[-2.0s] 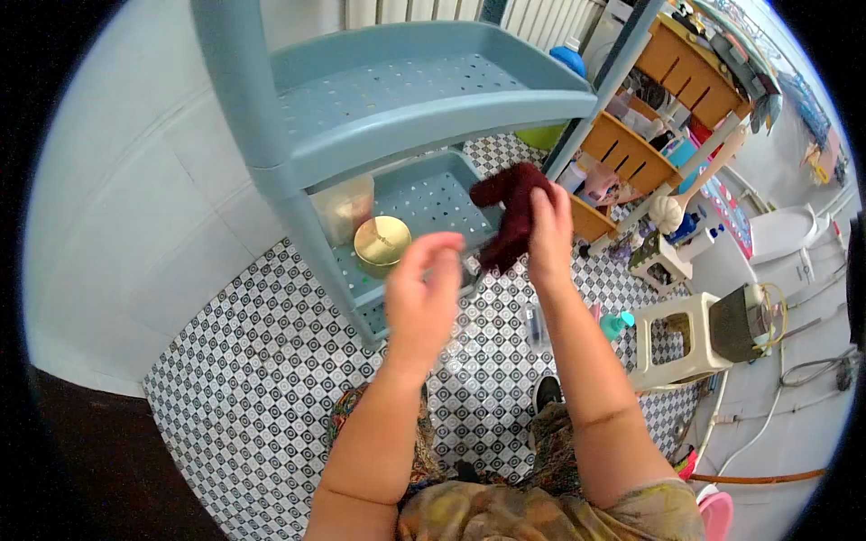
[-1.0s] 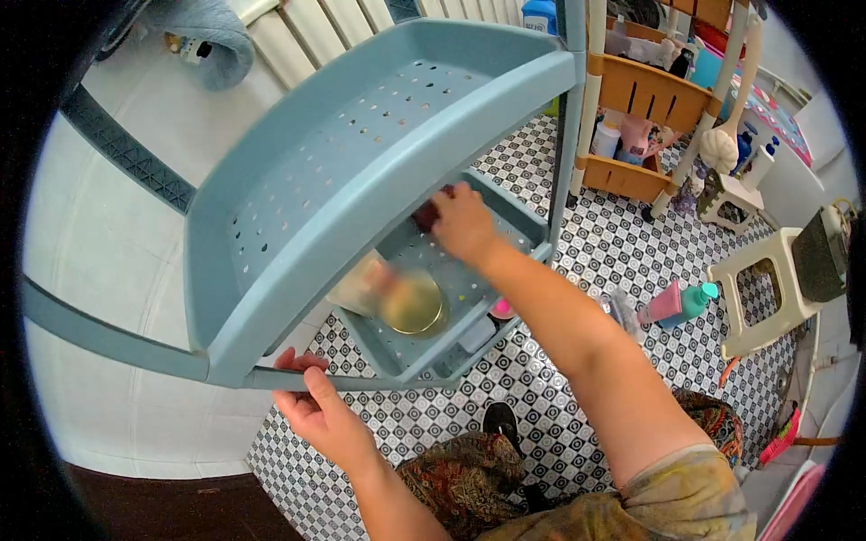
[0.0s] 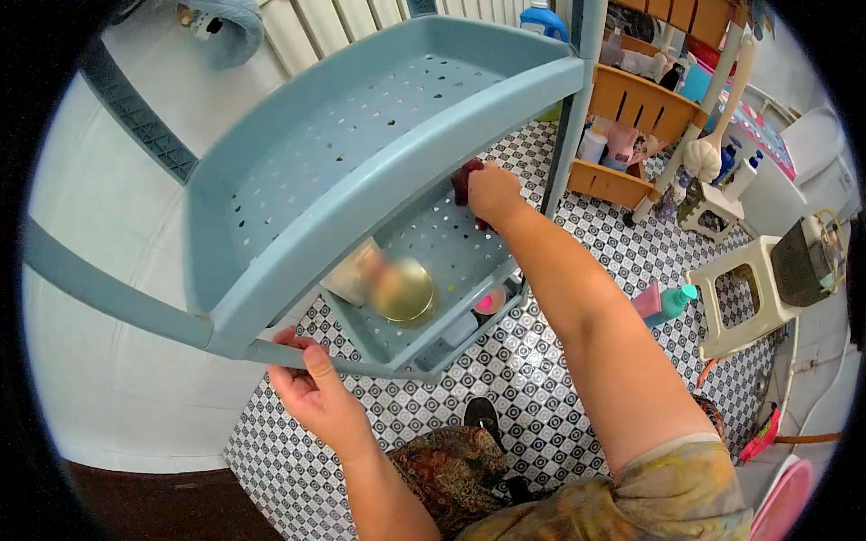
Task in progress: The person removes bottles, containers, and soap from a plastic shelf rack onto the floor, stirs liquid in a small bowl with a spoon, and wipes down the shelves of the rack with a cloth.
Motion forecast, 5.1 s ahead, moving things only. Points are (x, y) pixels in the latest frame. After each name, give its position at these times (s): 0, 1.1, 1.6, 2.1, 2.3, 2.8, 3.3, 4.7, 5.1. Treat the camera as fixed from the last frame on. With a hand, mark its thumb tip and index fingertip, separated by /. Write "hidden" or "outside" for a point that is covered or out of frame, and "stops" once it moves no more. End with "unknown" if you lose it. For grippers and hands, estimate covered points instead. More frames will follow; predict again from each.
dark red cloth: (467, 183) (469, 229) (431, 255) (370, 312) (380, 343) (426, 368) (579, 324) (612, 414) (611, 417)
pink tube: (647, 302) (647, 302) (647, 302) (647, 302) (647, 302) (647, 302) (647, 302) (642, 285) (474, 246)
left hand: (304, 346)/(290, 332) (308, 344)/(296, 332) (313, 340)/(294, 328) (314, 341)/(296, 329) (310, 341)/(296, 326) (310, 339)/(294, 326) (534, 353)/(511, 307) (611, 435)/(622, 395) (607, 436)/(618, 397)
right hand: (476, 184)/(476, 183) (493, 234)/(492, 228) (439, 265)/(434, 252) (397, 338)/(379, 332) (407, 345)/(392, 350) (441, 372)/(425, 369) (587, 344)/(583, 298) (667, 272)/(674, 272) (521, 197)/(530, 212)

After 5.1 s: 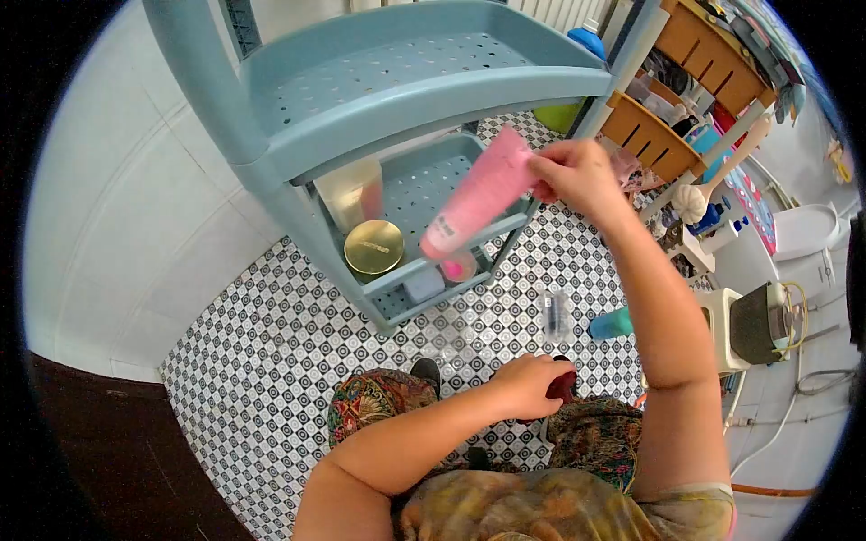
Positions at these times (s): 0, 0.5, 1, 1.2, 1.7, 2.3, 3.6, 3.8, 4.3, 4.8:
dark red cloth: (562, 385) (553, 384) (555, 382) (553, 381) (557, 369) (557, 368) (471, 236) (466, 235) (481, 336) (485, 329)
pink tube: (478, 196) (413, 186) (403, 190) stops
green and blue pump bottle: (612, 323) (612, 323) (612, 323) (612, 323) (623, 320) (634, 284) (439, 164) (438, 163) (435, 162) (457, 162)
left hand: (556, 402)/(571, 370) (551, 400)/(560, 374) (553, 399)/(566, 369) (547, 402)/(565, 370) (550, 388)/(566, 357) (555, 384)/(568, 351) (475, 215)/(469, 209) (469, 215)/(468, 215) (487, 338)/(487, 318) (484, 342)/(485, 326)
right hand: (535, 161)/(538, 177) (410, 139)/(425, 139) (477, 214)/(485, 214) (581, 299)/(580, 296) (643, 323)/(647, 310) (673, 278)/(672, 255) (431, 116)/(429, 91) (428, 113)/(421, 89) (419, 175)/(474, 119) (448, 146)/(472, 110)

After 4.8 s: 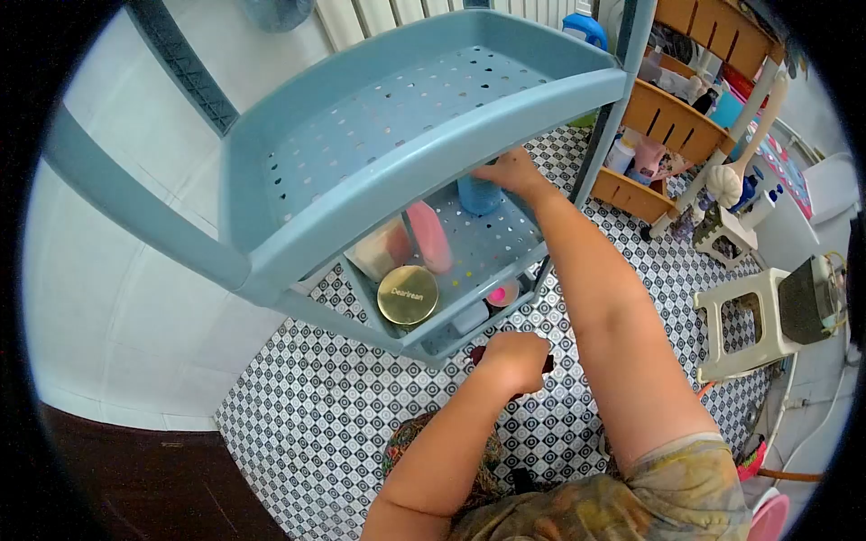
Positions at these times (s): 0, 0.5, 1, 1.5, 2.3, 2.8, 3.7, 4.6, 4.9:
dark red cloth: (530, 367) (540, 377) (533, 368) (485, 358) (542, 382) (543, 376) (499, 401) (531, 388) (508, 397)
pink tube: (429, 235) (422, 234) (432, 208) (431, 213) (426, 200) stops
clear plastic packet with dark contents: (607, 325) (607, 325) (607, 325) (607, 325) (607, 325) (602, 326) (534, 295) (522, 276) (502, 280)
left hand: (530, 381)/(530, 363) (537, 392)/(540, 373) (532, 388)/(532, 370) (538, 383)/(536, 365) (536, 393)/(541, 371) (538, 397)/(544, 368) (528, 375)/(509, 359) (519, 331)/(528, 324) (505, 335)/(508, 342)
right hand: (466, 175)/(484, 131) (433, 246)/(444, 206) (427, 208)/(436, 198) (421, 185)/(434, 174) (642, 297)/(639, 300) (607, 341)/(610, 354) (580, 314)/(573, 286) (548, 261)/(535, 243) (413, 322)/(402, 278)

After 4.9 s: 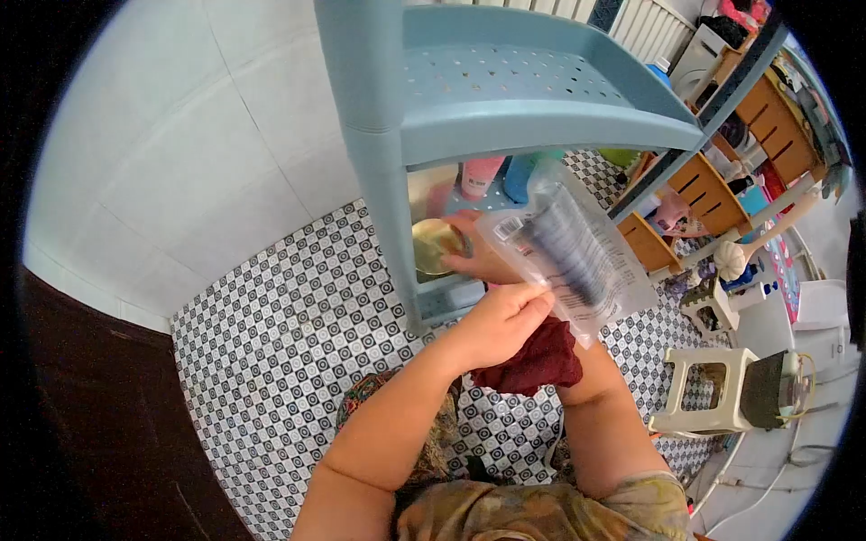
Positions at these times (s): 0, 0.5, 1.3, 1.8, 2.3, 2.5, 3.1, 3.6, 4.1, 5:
dark red cloth: (533, 361) (509, 350) (477, 377) (486, 389) (483, 389) (489, 389) (487, 386) (497, 391) (498, 389) (499, 384)
clear plastic packet with dark contents: (564, 252) (541, 247) (500, 230) (442, 229) (422, 244) (431, 248) (428, 234) (440, 246) (436, 247) (430, 254)
jar with gold lid: (436, 246) (460, 234) (506, 230) (506, 230) (506, 230) (506, 230) (506, 230) (489, 232) stops
left hand: (551, 301)/(545, 311) (525, 289)/(520, 301) (513, 332)/(508, 338) (518, 351)/(501, 358) (514, 349)/(509, 350) (518, 351)/(508, 354) (519, 347)/(512, 347) (531, 357)/(510, 360) (528, 355)/(509, 357) (525, 348)/(509, 350)
right hand: (447, 270)/(448, 226) (469, 240)/(465, 216) (518, 224)/(510, 221) (452, 233)/(454, 235) (443, 239)/(445, 231) (443, 248)/(442, 231) (430, 273)/(429, 268) (494, 251)/(506, 212) (440, 252)/(451, 218) (423, 257)/(421, 222)

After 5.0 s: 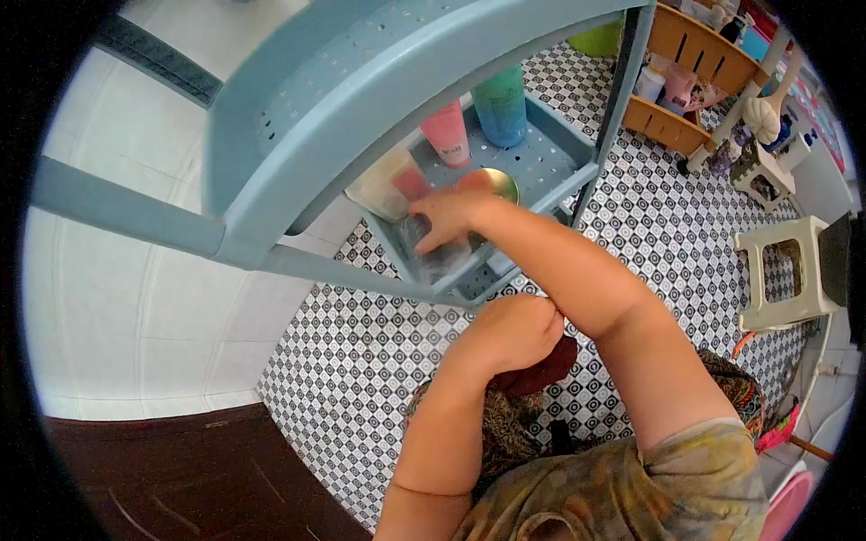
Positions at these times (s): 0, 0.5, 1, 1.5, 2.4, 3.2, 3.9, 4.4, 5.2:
dark red cloth: (539, 368) (544, 369) (535, 369) (530, 348) (635, 331) (632, 336) (621, 337) stops
pale blue lidded container: hidden hidden hidden hidden (522, 248) (532, 249) (475, 351) stops
white tub topped with green soap: hidden hidden hidden hidden (518, 232) (518, 232) (518, 232) (518, 232) (501, 237)
left hand: (555, 321)/(541, 325) (562, 319)/(548, 323) (551, 320)/(543, 323) (530, 302)/(525, 306) (514, 286)/(511, 257) (526, 270)/(526, 219) (475, 370)/(461, 327) (492, 283)/(460, 270) (474, 252)/(430, 232)
right hand: (425, 256)/(412, 218) (434, 247)/(410, 234) (432, 242)/(421, 237) (529, 269)/(517, 251) (631, 313)/(616, 310) (623, 324)/(610, 318) (615, 326)/(602, 321) stops

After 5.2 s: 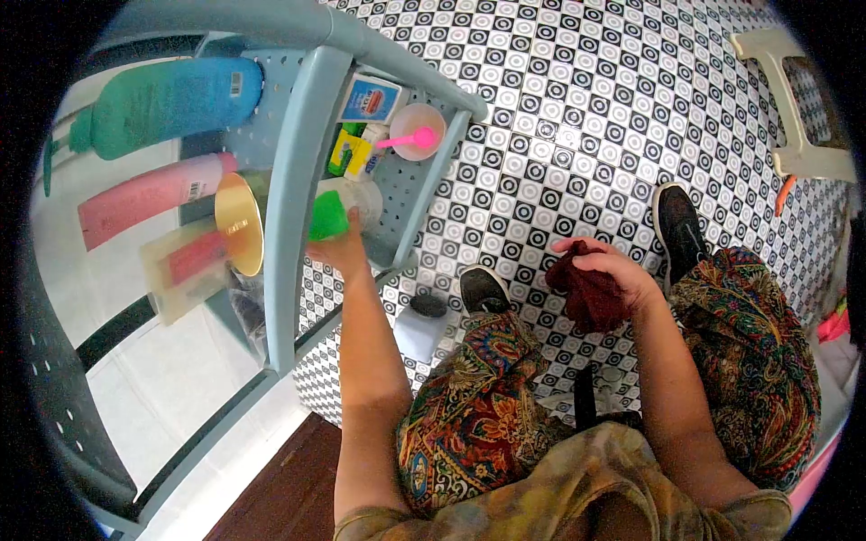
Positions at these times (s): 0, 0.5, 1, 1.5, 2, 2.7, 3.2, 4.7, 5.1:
dark red cloth: (587, 288) (593, 278) (585, 278) (582, 277) (593, 270) stops
white tub topped with green soap: (341, 211) (339, 209) (344, 207) (344, 213) (341, 216) (347, 214) (345, 216) (581, 135) (609, 100)
left hand: (359, 213)/(292, 232) (352, 208)/(292, 233) (352, 209)/(291, 236) (351, 221)/(306, 237) (310, 253)/(321, 226) (318, 240)/(329, 217) (308, 243)/(317, 226) (539, 143)/(532, 124) (514, 132)/(527, 124)
right hand: (579, 264)/(559, 251) (581, 256)/(578, 246) (583, 270)/(594, 246) (580, 264)/(594, 236) (366, 215)/(353, 189) (350, 235)/(342, 192) (378, 244)/(355, 186) (592, 202)/(616, 131) (619, 178)/(633, 157)

